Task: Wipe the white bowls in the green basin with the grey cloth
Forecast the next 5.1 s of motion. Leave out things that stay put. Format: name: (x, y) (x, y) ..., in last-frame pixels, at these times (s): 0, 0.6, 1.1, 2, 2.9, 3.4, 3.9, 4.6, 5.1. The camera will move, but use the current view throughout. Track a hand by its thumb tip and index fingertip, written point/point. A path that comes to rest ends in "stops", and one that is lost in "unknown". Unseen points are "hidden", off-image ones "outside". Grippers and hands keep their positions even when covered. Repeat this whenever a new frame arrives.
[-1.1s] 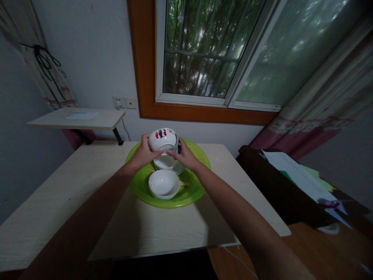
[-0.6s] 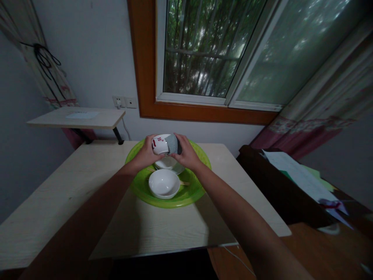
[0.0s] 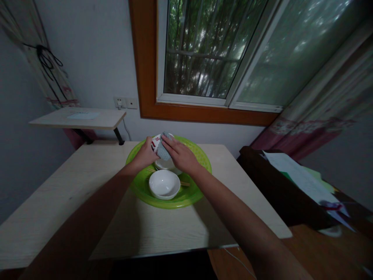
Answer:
left hand: (162, 154)/(156, 144) (163, 156)/(157, 146) (163, 154)/(156, 144) (162, 155)/(157, 145) (165, 155)/(158, 145) (164, 154)/(157, 144) (165, 153)/(156, 144) (163, 150)/(155, 137) (162, 150)/(155, 136)
right hand: (172, 152)/(161, 141) (174, 153)/(163, 140) (178, 149)/(168, 138) (175, 151)/(163, 140) (168, 154)/(164, 144) (173, 147)/(170, 135) (173, 147)/(169, 138) (170, 152)/(165, 143) (172, 149)/(169, 138)

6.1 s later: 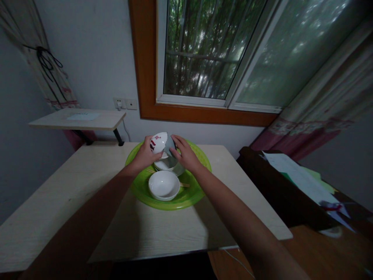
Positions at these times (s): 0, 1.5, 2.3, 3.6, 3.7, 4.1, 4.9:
white bowl with red and black pattern: (159, 143) (165, 147) (155, 151) stops
grey cloth: (170, 149) (177, 145) (162, 145) (165, 149) (166, 150) (162, 150) (172, 154)
left hand: (161, 153)/(155, 139) (160, 147)/(162, 138) (155, 141)/(156, 140) (155, 144)/(152, 136) (155, 145)/(152, 136) (155, 144)/(151, 136) (151, 141)/(149, 135)
right hand: (170, 150)/(169, 136) (176, 142)/(172, 140) (168, 148)/(162, 142) (168, 152)/(162, 146) (169, 152)/(163, 145) (166, 155)/(159, 148) (173, 148)/(168, 145)

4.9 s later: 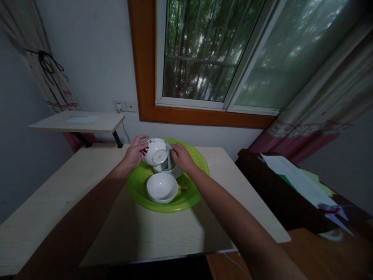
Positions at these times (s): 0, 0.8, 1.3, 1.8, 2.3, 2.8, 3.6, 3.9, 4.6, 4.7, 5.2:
white bowl with red and black pattern: (155, 152) (162, 150) (158, 147) (157, 148) (156, 148) (158, 142) (156, 142) (153, 140) stops
grey cloth: (170, 156) (174, 147) (168, 145) (163, 143) (161, 144) (171, 155) (170, 154) (163, 144) (165, 146) (165, 147) (168, 150)
left hand: (150, 144)/(147, 137) (157, 149)/(155, 138) (162, 155)/(156, 141) (161, 157)/(158, 142) (160, 156)/(158, 142) (160, 152)/(148, 138) (160, 150)/(147, 138) (159, 148)/(145, 138) (158, 149)/(145, 139) (158, 148)/(144, 139) (156, 146)/(142, 138)
right hand: (171, 150)/(166, 147) (167, 151)/(169, 138) (165, 154)/(166, 137) (165, 154)/(160, 143) (164, 156)/(158, 144) (172, 147)/(167, 145) (171, 147)/(168, 137) (166, 154)/(162, 140) (167, 153)/(162, 140) (167, 152)/(162, 140) (169, 149)/(166, 138)

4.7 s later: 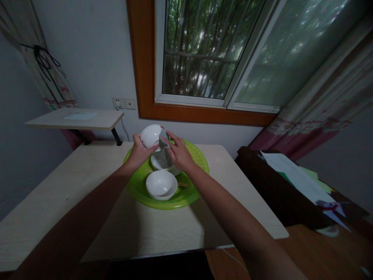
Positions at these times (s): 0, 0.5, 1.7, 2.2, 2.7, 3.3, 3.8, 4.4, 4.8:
white bowl with red and black pattern: (152, 137) (151, 136) (157, 143) stops
grey cloth: (164, 144) (167, 147) (169, 149) (166, 151) (175, 148) (165, 151) (170, 154) (171, 154) (168, 155)
left hand: (157, 146)/(143, 136) (155, 143)/(141, 135) (159, 150)/(150, 135) (160, 152)/(152, 136) (162, 154)/(154, 137) (161, 151)/(151, 136) (160, 151)/(150, 135) (160, 152)/(151, 136) (161, 153)/(153, 136)
right hand: (166, 149)/(161, 137) (168, 147)/(165, 135) (170, 146)/(166, 133) (171, 143)/(168, 138) (183, 140)/(180, 138) (166, 149)/(161, 144) (172, 146)/(167, 143) (174, 145)/(170, 143) (169, 146)/(167, 146)

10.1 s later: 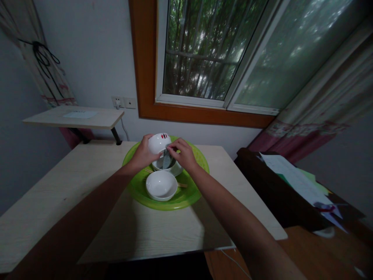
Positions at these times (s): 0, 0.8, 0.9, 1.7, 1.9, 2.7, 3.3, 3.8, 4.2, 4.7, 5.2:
grey cloth: (167, 158) (167, 157) (166, 157) (170, 153) (163, 143) (162, 141) (168, 147) (169, 151) (168, 138) (175, 160) (177, 159)
left hand: (161, 153)/(154, 136) (161, 152)/(152, 136) (161, 153)/(154, 136) (162, 156)/(156, 138) (161, 156)/(157, 139) (161, 154)/(155, 137) (160, 152)/(152, 136) (159, 149)/(147, 133) (159, 152)/(152, 136) (161, 151)/(150, 135) unknown
right hand: (168, 148)/(168, 149) (170, 147)/(169, 147) (168, 148)/(167, 149) (170, 146)/(166, 142) (166, 150)/(159, 144) (166, 152)/(159, 144) (171, 149)/(164, 140) (173, 147)/(167, 139) (167, 153)/(157, 143) (169, 145)/(168, 136) (165, 151)/(171, 136)

